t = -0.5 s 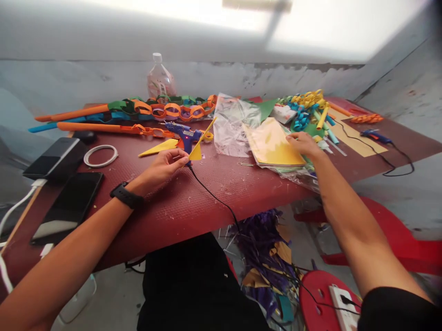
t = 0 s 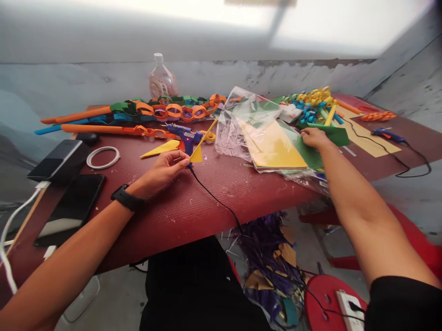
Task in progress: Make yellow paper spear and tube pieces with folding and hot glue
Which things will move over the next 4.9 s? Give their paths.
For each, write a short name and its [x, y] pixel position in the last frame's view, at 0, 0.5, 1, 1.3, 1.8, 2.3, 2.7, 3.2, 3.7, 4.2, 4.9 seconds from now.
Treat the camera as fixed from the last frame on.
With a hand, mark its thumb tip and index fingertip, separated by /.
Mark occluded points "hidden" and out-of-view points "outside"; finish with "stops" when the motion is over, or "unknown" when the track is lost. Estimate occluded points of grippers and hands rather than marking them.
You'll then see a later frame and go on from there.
rolled yellow paper tube: [200, 145] [201, 148] [200, 147] [200, 147] [200, 147] [196, 146] [197, 144] [206, 148] [210, 148] stops
blue hot glue gun: [187, 137] [187, 137] [187, 137] [187, 137] [187, 137] [187, 137] [187, 137] [187, 137] [182, 129] [183, 127] [185, 128]
long translucent glue stick: hidden hidden hidden hidden hidden hidden [318, 192] [288, 117] [251, 124] [244, 127] [243, 140]
stack of yellow paper sheets: [274, 146] [274, 141] [275, 137] stops
plastic paper pack with rainbow label: [307, 175] [307, 175] [320, 173] [312, 164] [315, 166] [316, 166] [304, 169] stops

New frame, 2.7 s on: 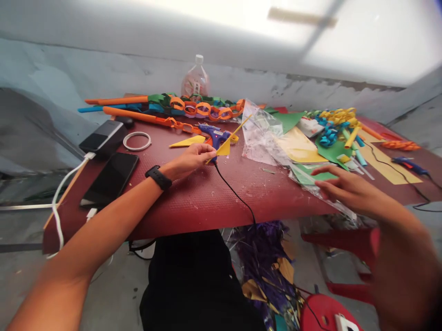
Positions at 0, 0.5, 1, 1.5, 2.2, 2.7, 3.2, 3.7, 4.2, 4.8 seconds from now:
rolled yellow paper tube: [227, 142] [236, 146] [240, 147] [241, 145] [243, 147] [244, 145] [209, 120] [209, 135] [211, 138] [212, 139]
blue hot glue gun: [215, 135] [215, 135] [217, 125] [218, 123] [221, 124] [234, 131] [248, 134] [239, 144] [236, 149] [237, 148]
long translucent glue stick: [338, 204] [328, 128] [284, 130] [278, 132] [276, 144] [274, 166] [300, 155] [293, 153] [296, 158] [298, 159]
left hand: [219, 154]/[216, 158] [221, 156]/[219, 158] [221, 155]/[221, 157] [222, 153]/[221, 155] [225, 156]/[225, 158] [229, 157]/[226, 160] [204, 139]/[202, 141] [198, 146]/[199, 149] stops
right hand: [310, 183]/[311, 180] [323, 117]/[304, 135] [296, 117]/[275, 130] [269, 124]/[264, 132] [251, 131]/[253, 134] [229, 142]/[228, 142] [238, 138]/[239, 143] [231, 151]/[235, 156] [226, 156]/[233, 160] [227, 155]/[236, 160]

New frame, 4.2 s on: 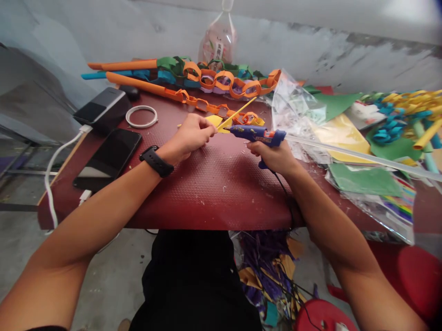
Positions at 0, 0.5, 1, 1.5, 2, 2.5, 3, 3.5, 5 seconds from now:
long translucent glue stick: [356, 156] [358, 157] [362, 158] [347, 146] [349, 149] [352, 153] [355, 155] [353, 158] [358, 161]
right hand: [246, 144]/[255, 150] [248, 143]/[259, 150] [253, 136]/[260, 141] [249, 141]/[259, 146] [242, 145]/[256, 146] [246, 143]/[262, 147] [249, 142]/[259, 146] [242, 148]/[257, 150] [247, 144]/[262, 148]

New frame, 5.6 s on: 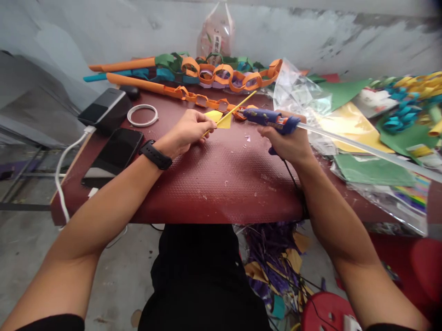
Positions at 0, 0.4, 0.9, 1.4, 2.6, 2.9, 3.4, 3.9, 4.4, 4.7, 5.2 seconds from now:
blue hot glue gun: [272, 120] [262, 128] [263, 128] [262, 129] [261, 129] [263, 129] [260, 129] [259, 132] [267, 122] [263, 127] [268, 127]
long translucent glue stick: [368, 150] [367, 149] [368, 151] [369, 152] [368, 153] [373, 155] [356, 148] [359, 152] [366, 153] [366, 151] [314, 170]
right hand: [255, 129]/[264, 132] [246, 137]/[262, 139] [248, 138]/[260, 138] [248, 139]/[259, 139] [248, 136]/[252, 141] [249, 136]/[259, 140] [246, 137]/[256, 142] [245, 139]/[254, 144] [255, 128]/[256, 132] [249, 134]/[255, 140] [259, 134]/[270, 136]

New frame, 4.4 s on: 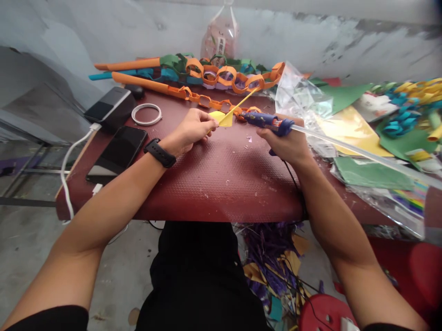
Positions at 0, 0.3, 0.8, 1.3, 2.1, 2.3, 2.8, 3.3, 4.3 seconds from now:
rolled yellow paper tube: [231, 113] [231, 113] [234, 120] [233, 141] [225, 152] stops
blue hot glue gun: [269, 123] [265, 128] [270, 128] [269, 135] stops
long translucent glue stick: [365, 154] [365, 153] [316, 171] [268, 200] stops
left hand: [217, 126]/[216, 128] [216, 125]/[216, 129] [217, 129]/[216, 134] [213, 144]/[214, 148] [213, 150]/[214, 154] [214, 148]/[215, 150] [213, 148]/[212, 155] [213, 150]/[214, 153] [211, 152]/[214, 155]
right hand: [257, 129]/[258, 133] [251, 135]/[257, 140] [261, 135]/[272, 138] [285, 151]/[293, 150] [237, 150]/[238, 155] [238, 148]/[238, 154] [239, 146]/[235, 153] [236, 149]/[238, 154] [236, 148]/[236, 155]

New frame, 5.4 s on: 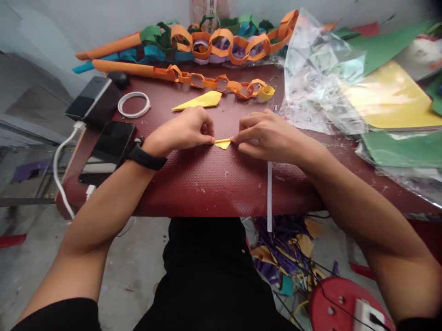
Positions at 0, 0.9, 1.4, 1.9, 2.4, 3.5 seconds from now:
left hand: [211, 143]/[211, 145] [214, 145]/[212, 145] [217, 148]/[211, 144] [219, 148]/[212, 144] [221, 147]/[213, 145] [209, 151]/[209, 153]
right hand: [238, 143]/[233, 149] [235, 146]/[229, 152] [233, 146]/[229, 153] [234, 149]/[229, 156] [233, 150]/[228, 156] [232, 146]/[227, 151]

